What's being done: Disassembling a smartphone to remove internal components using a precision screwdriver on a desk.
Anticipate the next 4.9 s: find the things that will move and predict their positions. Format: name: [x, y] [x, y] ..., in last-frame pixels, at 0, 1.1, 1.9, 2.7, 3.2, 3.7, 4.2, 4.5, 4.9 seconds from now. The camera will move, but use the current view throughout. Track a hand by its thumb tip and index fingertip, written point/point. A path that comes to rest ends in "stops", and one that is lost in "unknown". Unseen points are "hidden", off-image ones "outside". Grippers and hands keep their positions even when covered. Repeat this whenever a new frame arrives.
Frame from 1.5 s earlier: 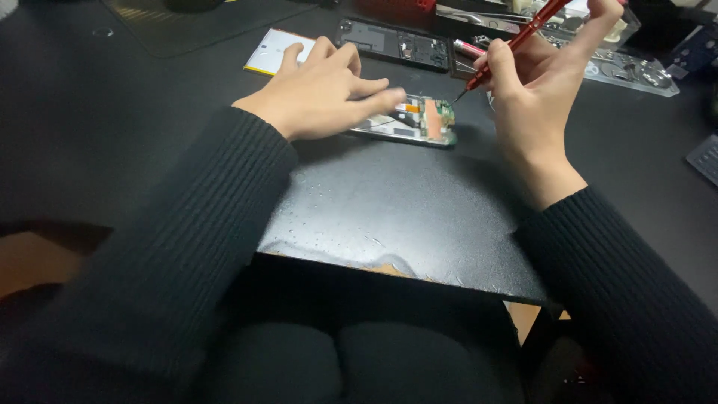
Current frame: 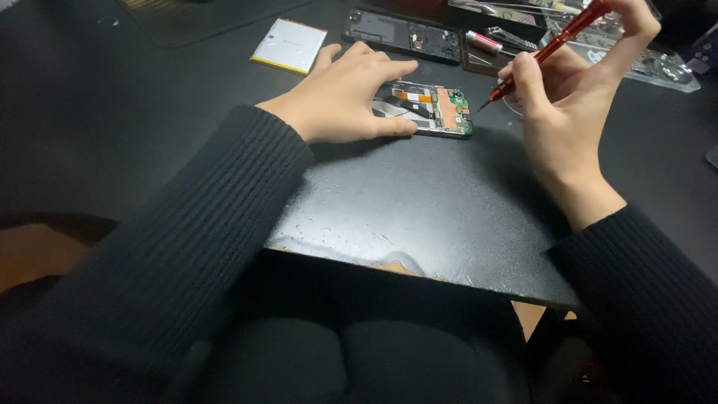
red precision screwdriver: [547, 50] [567, 42] [581, 31] [596, 14] [556, 44] [567, 32] [566, 38] stops
opened smartphone chassis: [406, 109] [411, 98] [411, 95] [408, 95] [406, 105] [407, 104] stops
left hand: [414, 130]/[415, 65] [418, 140]/[432, 32] [415, 137]/[432, 37] [413, 124]/[422, 50] [417, 128]/[410, 64] [414, 122]/[407, 65] [419, 132]/[401, 62] [418, 129]/[404, 62] [414, 129]/[418, 59]
right hand: [522, 55]/[588, 8] [552, 27]/[637, 2] [547, 30]/outside [558, 22]/outside [527, 45]/outside [533, 32]/outside [534, 34]/outside [532, 34]/outside [533, 41]/outside

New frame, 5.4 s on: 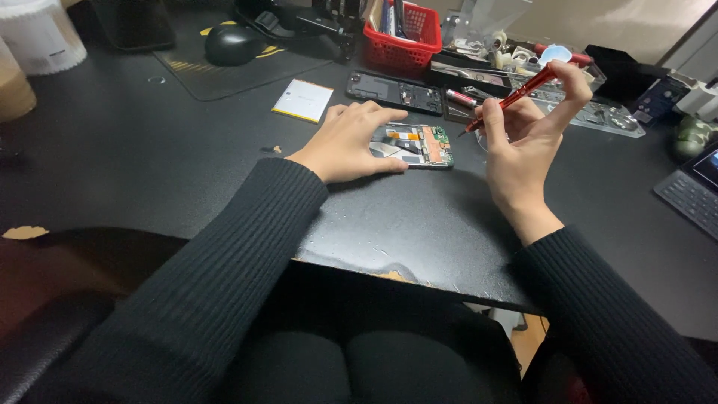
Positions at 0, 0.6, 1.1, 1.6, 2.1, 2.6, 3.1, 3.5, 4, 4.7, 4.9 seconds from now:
red precision screwdriver: [510, 99] [509, 99] [511, 98] [494, 106] [489, 107] [496, 106] stops
left hand: [405, 168]/[406, 114] [406, 168]/[406, 114] [405, 168]/[408, 104] [406, 169]/[406, 118] [429, 141]/[415, 128] [422, 144]/[422, 144] [421, 151]/[423, 146] [418, 150]/[419, 151] [419, 143]/[415, 144] [422, 138]/[433, 132] [427, 157]/[427, 136]
right hand: [490, 98]/[544, 73] [489, 99]/[544, 70] [489, 97]/[548, 65] [472, 106]/[520, 83] [467, 107]/[513, 80] [476, 103]/[526, 80] stops

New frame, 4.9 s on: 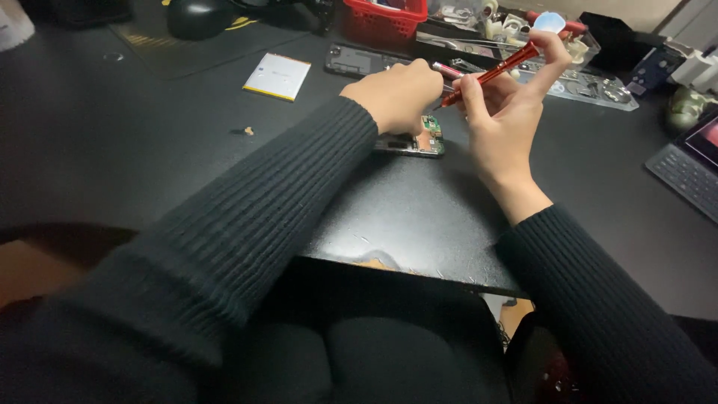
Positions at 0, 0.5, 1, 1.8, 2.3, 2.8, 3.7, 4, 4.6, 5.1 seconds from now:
red precision screwdriver: [487, 76] [488, 76] [489, 76] [484, 81] [481, 82] [472, 81] [477, 79] [470, 84] stops
left hand: [413, 133]/[413, 111] [417, 135]/[411, 114] [409, 120]/[391, 117] [408, 130]/[393, 147] [405, 122]/[398, 120] [418, 123]/[428, 116] [432, 140]/[441, 90] [365, 111]/[379, 86] [329, 112]/[329, 112] [331, 111]/[326, 118]
right hand: [468, 75]/[521, 42] [465, 77]/[518, 45] [469, 74]/[521, 43] [463, 81]/[516, 48] [462, 80]/[512, 51] [448, 88]/[494, 47] stops

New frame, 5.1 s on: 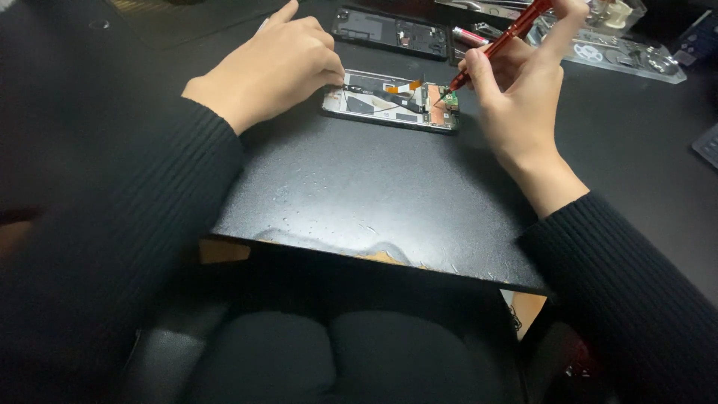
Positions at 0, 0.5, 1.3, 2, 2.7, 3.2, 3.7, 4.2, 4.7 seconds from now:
black flex ribbon cable: [385, 97] [385, 97] [385, 97] [385, 97] [385, 97] [385, 97] [386, 97] [385, 97] [379, 73]
left hand: [339, 84]/[333, 92] [338, 81]/[335, 87] [342, 82]/[323, 91] [338, 80]/[318, 93] [342, 83]/[331, 92] [347, 81]/[326, 88] [345, 73]/[323, 79] [346, 68]/[325, 75] [346, 50]/[329, 63]

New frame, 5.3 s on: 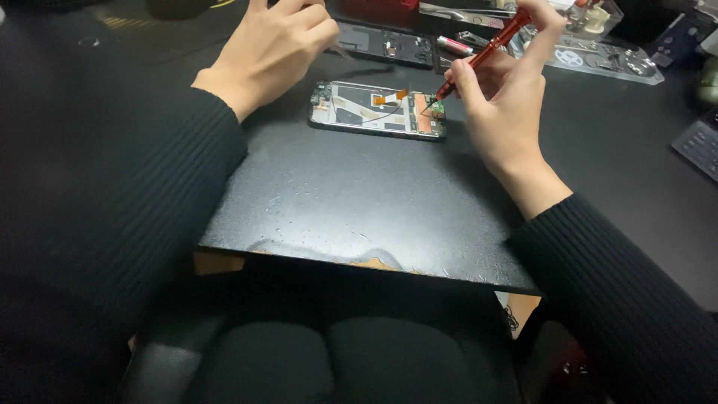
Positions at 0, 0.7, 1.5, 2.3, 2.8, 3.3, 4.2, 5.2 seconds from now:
small circuit board with antenna wire: [322, 94] [322, 94] [322, 94] [322, 94] [323, 93] [320, 90] [320, 61] [270, 37]
left hand: [322, 28]/[321, 35] [319, 52]/[305, 58] [313, 82]/[315, 72] [326, 104]/[323, 83] [325, 92]/[327, 70] [319, 103]/[329, 54] [328, 70]/[323, 25] unknown

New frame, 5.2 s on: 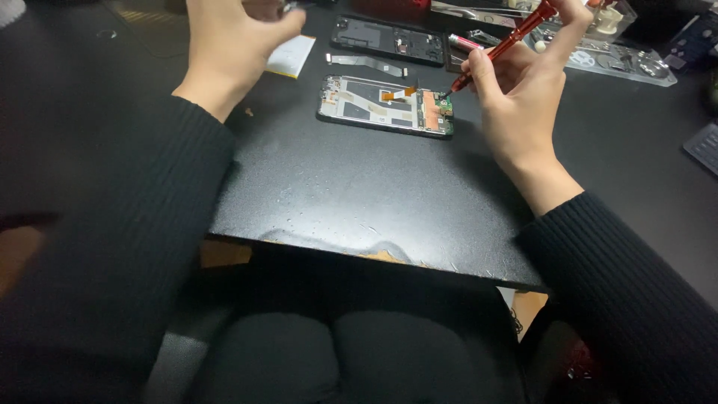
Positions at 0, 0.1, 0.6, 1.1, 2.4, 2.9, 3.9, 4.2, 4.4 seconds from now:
red precision screwdriver: [498, 52] [498, 50] [497, 50] [500, 51] [502, 53] [504, 56] [515, 72] [516, 114] [513, 119]
small circuit board with antenna wire: [287, 33] [283, 31] [269, 44] stops
right hand: [476, 48]/[534, 7] [475, 47]/[535, 5] [473, 49]/[532, 6] [479, 49]/[535, 4] [483, 51]/[535, 1] [488, 51]/[540, 2] [494, 72]/[549, 39] [515, 104]/[555, 100] [512, 113]/[537, 109]

